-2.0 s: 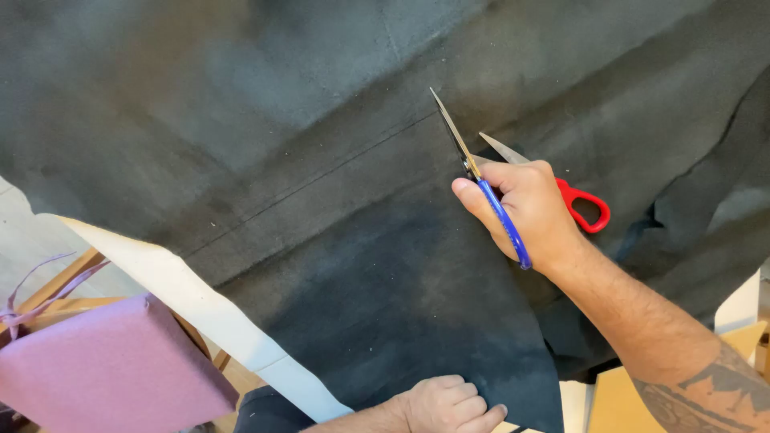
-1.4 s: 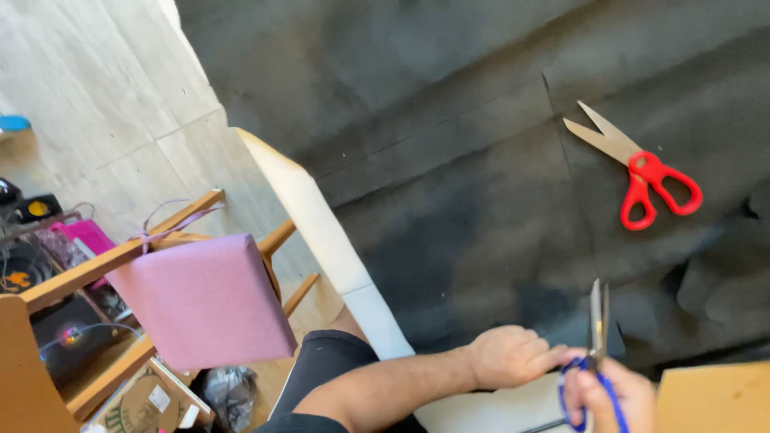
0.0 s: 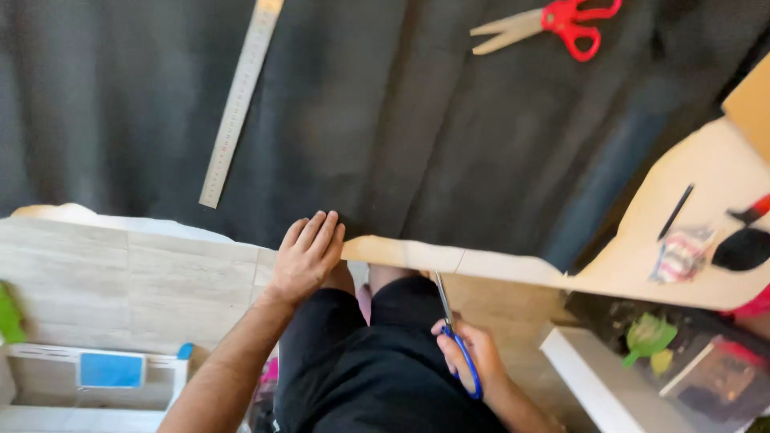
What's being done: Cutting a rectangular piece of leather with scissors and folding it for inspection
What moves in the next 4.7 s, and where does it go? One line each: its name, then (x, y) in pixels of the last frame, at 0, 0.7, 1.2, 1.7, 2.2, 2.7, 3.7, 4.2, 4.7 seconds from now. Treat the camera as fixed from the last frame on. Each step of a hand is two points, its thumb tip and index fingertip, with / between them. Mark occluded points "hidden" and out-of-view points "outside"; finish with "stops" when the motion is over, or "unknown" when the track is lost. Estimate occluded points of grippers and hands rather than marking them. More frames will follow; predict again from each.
blue-handled scissors: (452, 334) (358, 303) (420, 280) (419, 262) (424, 257) (423, 258) (366, 296) (358, 283) (357, 273)
left hand: (337, 238)/(342, 229) (341, 231)/(342, 233) (328, 240)/(332, 243) (326, 242)/(326, 248) (327, 241)/(326, 246) (329, 239)/(327, 245) (352, 234)/(350, 227) (346, 231)/(345, 238) (347, 232)/(346, 239)
right hand: (440, 336)/(434, 333) (342, 304)/(339, 303) (403, 294)/(417, 288) (402, 276)/(422, 268) (407, 272)/(421, 264) (407, 265)/(434, 263) (348, 298)/(344, 296) (342, 280)/(336, 282) (341, 270)/(340, 273)

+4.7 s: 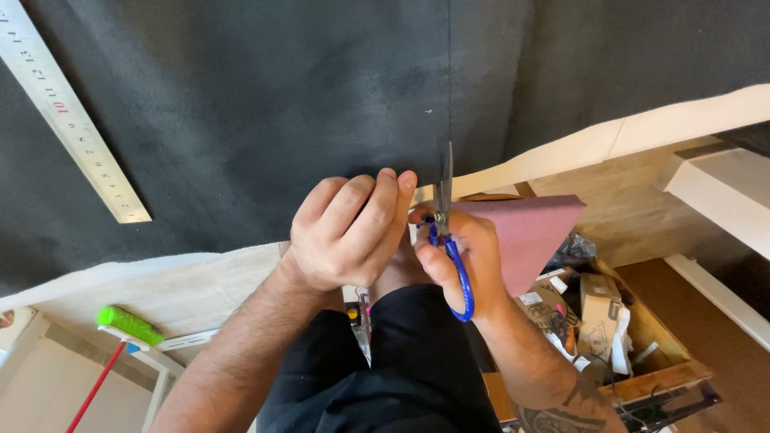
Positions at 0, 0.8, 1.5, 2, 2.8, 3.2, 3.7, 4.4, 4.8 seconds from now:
blue-handled scissors: (446, 236) (446, 233) (445, 231) (447, 211) (446, 211) (452, 200) (453, 193) (453, 191) (462, 193)
left hand: (403, 180)/(405, 190) (401, 177)/(400, 193) (398, 175)/(400, 191) (398, 177)/(402, 191) (397, 183)/(399, 196) (393, 192)/(399, 201) (392, 202)/(399, 205) stops
right hand: (417, 245)/(416, 240) (415, 231)/(411, 239) (415, 230)/(410, 240) (416, 221)/(434, 258) (414, 215)/(434, 259) (420, 206)/(433, 248) (418, 197)/(435, 242) (418, 195)/(439, 239) (428, 208)/(442, 242)

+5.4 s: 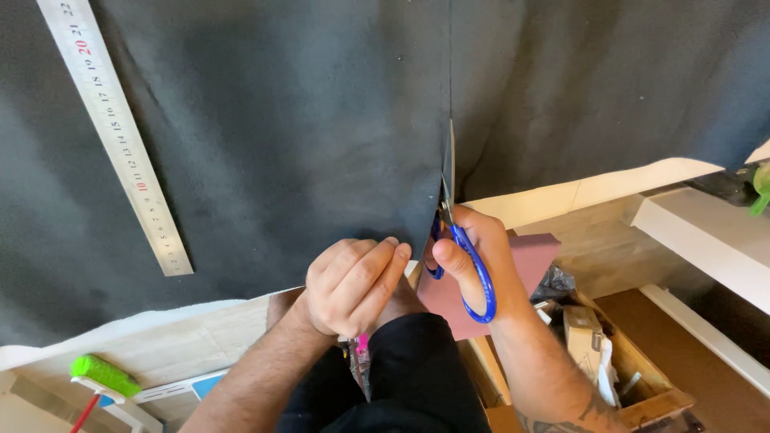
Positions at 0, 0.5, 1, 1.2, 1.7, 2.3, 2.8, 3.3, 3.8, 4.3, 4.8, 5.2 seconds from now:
blue-handled scissors: (454, 224) (450, 223) (451, 224) (451, 221) (452, 202) (453, 182) (454, 182) (456, 163) (458, 129) (456, 105) (457, 106) (457, 98)
right hand: (435, 237)/(433, 252) (425, 227)/(435, 257) (422, 225)/(439, 271) (421, 227)/(438, 267) (428, 204)/(445, 245) (428, 190)/(450, 233) (426, 186)/(450, 236) (428, 159)/(453, 210) (431, 132)/(451, 180) (425, 107)/(452, 158) (423, 109)/(459, 159) (424, 109)/(445, 149)

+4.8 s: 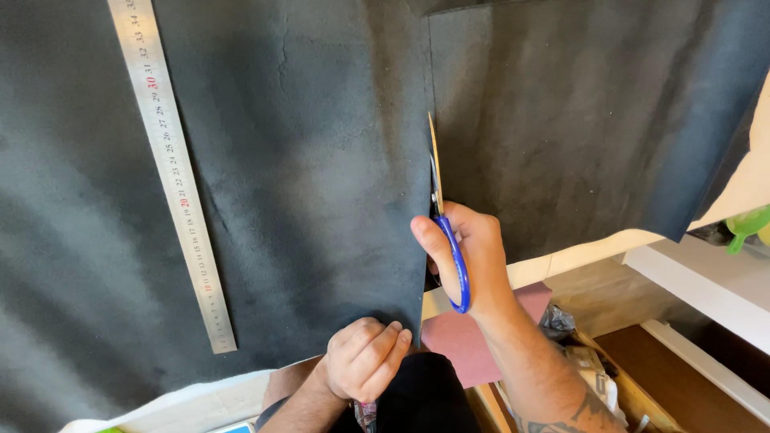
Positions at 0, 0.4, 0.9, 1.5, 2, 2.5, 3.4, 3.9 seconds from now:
blue-handled scissors: (442, 215) (441, 208) (441, 197) (438, 175) (439, 155) (436, 142) (513, 326) (588, 167)
left hand: (402, 338)/(404, 334) (405, 339)/(407, 334) (406, 338)/(408, 334) (405, 336)/(408, 333) (405, 336)/(408, 333) (406, 336)/(408, 333) (477, 302)/(456, 245) (524, 234)/(482, 201)
right hand: (417, 220)/(446, 252) (417, 218)/(435, 243) (414, 196)/(443, 232) (410, 175)/(450, 213) (408, 151)/(442, 197) (407, 136)/(448, 180) (492, 326)/(489, 312) (569, 197)/(567, 175)

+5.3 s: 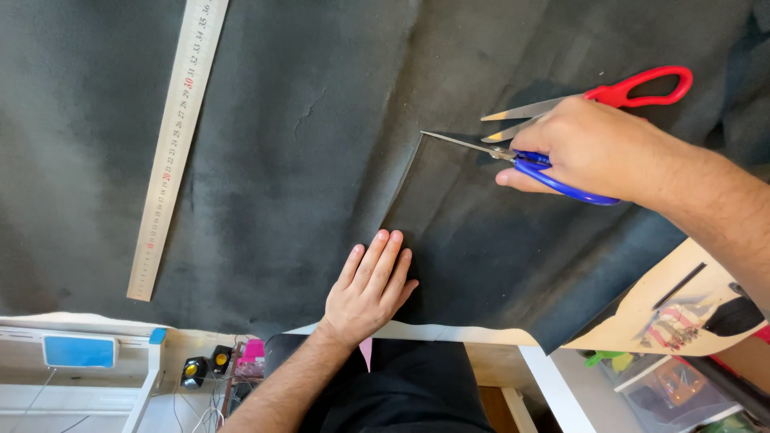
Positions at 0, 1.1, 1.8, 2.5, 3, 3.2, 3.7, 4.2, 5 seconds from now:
blue-handled scissors: (520, 161) (512, 371) (610, 265) (589, 359) (548, 357) (586, 320) (610, 305) stops
rectangular black leather piece: (517, 241) (501, 263) (482, 247) (442, 276) (444, 258) (416, 268) (411, 270) (401, 261) (400, 244)
left hand: (417, 280)/(410, 250) (433, 250)/(443, 225) (381, 248)/(375, 247) (297, 324)/(312, 332) (337, 278)/(317, 246) (312, 279)/(294, 257) (412, 326)/(426, 312) (414, 286)/(437, 249) (320, 291)/(269, 274)
right hand: (501, 179)/(548, 166) (495, 382)/(517, 355) (601, 268)/(633, 262) (568, 358)/(602, 348) (539, 354)/(558, 352) (573, 324)/(611, 322) (493, 328)/(534, 307) (422, 292)/(461, 242) (482, 284)/(520, 280)

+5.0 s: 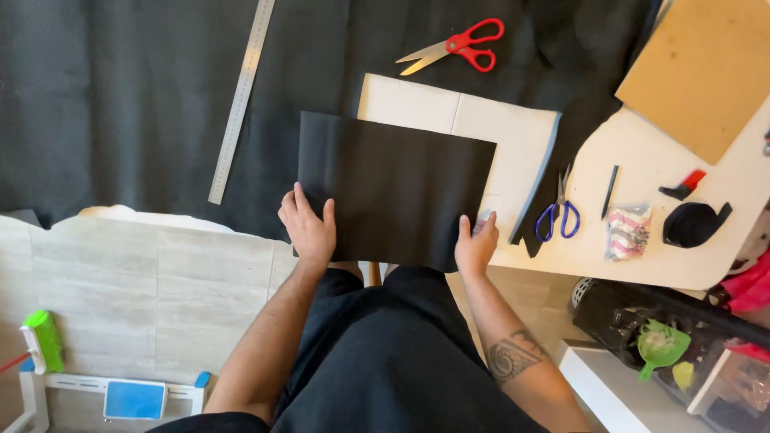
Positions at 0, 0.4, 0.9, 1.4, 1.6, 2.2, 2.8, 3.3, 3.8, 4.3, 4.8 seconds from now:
rectangular black leather piece: (392, 192) (388, 193) (395, 194) (440, 128) (436, 137) (455, 136) (449, 131) (459, 126) (474, 153) (354, 185) (236, 150)
left hand: (331, 201)/(296, 183) (348, 212)/(320, 184) (343, 218)/(305, 194) (359, 156)/(332, 146) (349, 157)/(335, 146) (420, 170)/(422, 136) (419, 180)/(413, 144) (389, 135)/(362, 111) (388, 164)/(381, 163) (237, 204)/(232, 202) (136, 138)/(98, 105)
right hand: (462, 217)/(494, 212) (449, 206)/(468, 200) (450, 217)/(465, 200) (527, 151)/(536, 152) (521, 149)/(526, 148) (437, 199)/(453, 152) (458, 137)/(485, 88) (519, 139)/(549, 109) (561, 139)/(571, 130) (464, 147)/(470, 141) (343, 147)/(362, 133)

